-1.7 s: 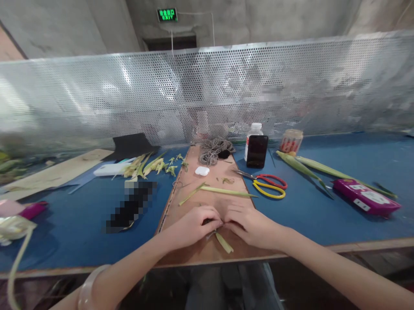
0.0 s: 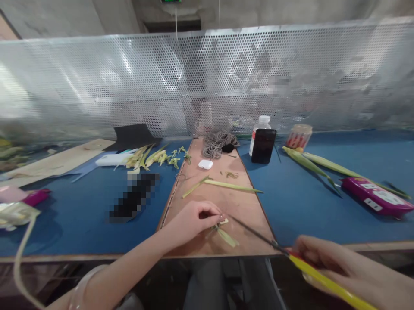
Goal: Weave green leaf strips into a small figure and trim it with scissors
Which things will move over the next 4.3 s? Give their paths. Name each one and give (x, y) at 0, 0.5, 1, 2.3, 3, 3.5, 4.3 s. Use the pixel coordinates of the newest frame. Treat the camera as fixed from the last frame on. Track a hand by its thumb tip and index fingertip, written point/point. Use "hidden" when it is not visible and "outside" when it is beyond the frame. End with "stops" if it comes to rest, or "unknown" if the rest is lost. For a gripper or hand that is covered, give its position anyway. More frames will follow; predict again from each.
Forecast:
scissors with red and yellow handles: hidden hidden (261, 278) (244, 267) (242, 266) (239, 267) (237, 267)
woven green leaf figure: (219, 227) (209, 240) (208, 248) stops
left hand: (224, 218)/(224, 225) (214, 228)/(214, 233) (215, 235)/(215, 238) (217, 238)/(217, 241) stops

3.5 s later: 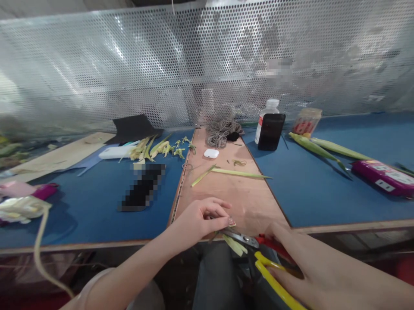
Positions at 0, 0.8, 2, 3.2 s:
scissors with red and yellow handles: (259, 248) (258, 248) (256, 251) (251, 261)
woven green leaf figure: (224, 235) (224, 233) (222, 234) (215, 243)
left hand: (233, 223)/(233, 227) (232, 221)/(233, 227) (232, 220)/(233, 226) (218, 233)/(221, 238)
right hand: (267, 260)/(266, 253) (266, 259)/(260, 252) (263, 262)/(248, 243) (259, 295)/(261, 261)

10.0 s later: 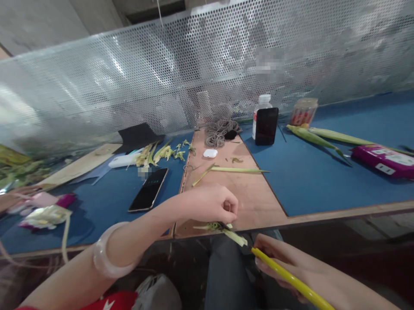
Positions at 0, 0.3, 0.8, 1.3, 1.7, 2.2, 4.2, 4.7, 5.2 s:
scissors with red and yellow handles: (255, 251) (255, 249) (255, 249) (252, 246) (253, 247) (252, 247) (240, 223) (245, 227) (248, 231)
woven green leaf figure: (220, 227) (221, 225) (222, 226) (223, 225) (223, 225) (223, 223) (212, 192) (214, 198) (217, 202)
left hand: (232, 218)/(230, 223) (230, 216)/(230, 221) (231, 218)/(232, 223) (230, 219)/(231, 223) (231, 219)/(233, 223) (232, 213)/(231, 220) (226, 200)/(222, 200) (219, 203)/(218, 211) (225, 206)/(225, 209)
right hand: (254, 252)/(265, 265) (255, 250)/(267, 263) (251, 250)/(263, 263) (250, 249)/(262, 262) (249, 247)/(258, 264) (249, 246)/(259, 264) (249, 215)/(235, 251) unknown

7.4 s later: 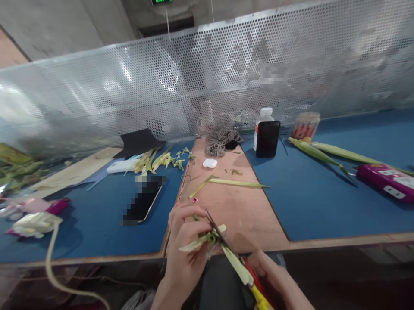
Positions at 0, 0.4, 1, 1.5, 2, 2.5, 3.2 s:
scissors with red and yellow handles: hidden (253, 279) (263, 258) (274, 222) (270, 201) stops
woven green leaf figure: (212, 237) (214, 239) (214, 227) (212, 231) (217, 227) (219, 246) (220, 244)
left hand: (211, 233)/(212, 229) (216, 236)/(215, 233) (207, 226)/(214, 227) (213, 244)/(216, 226) (210, 224)/(221, 223) (210, 237)/(225, 236) (227, 237)/(224, 242)

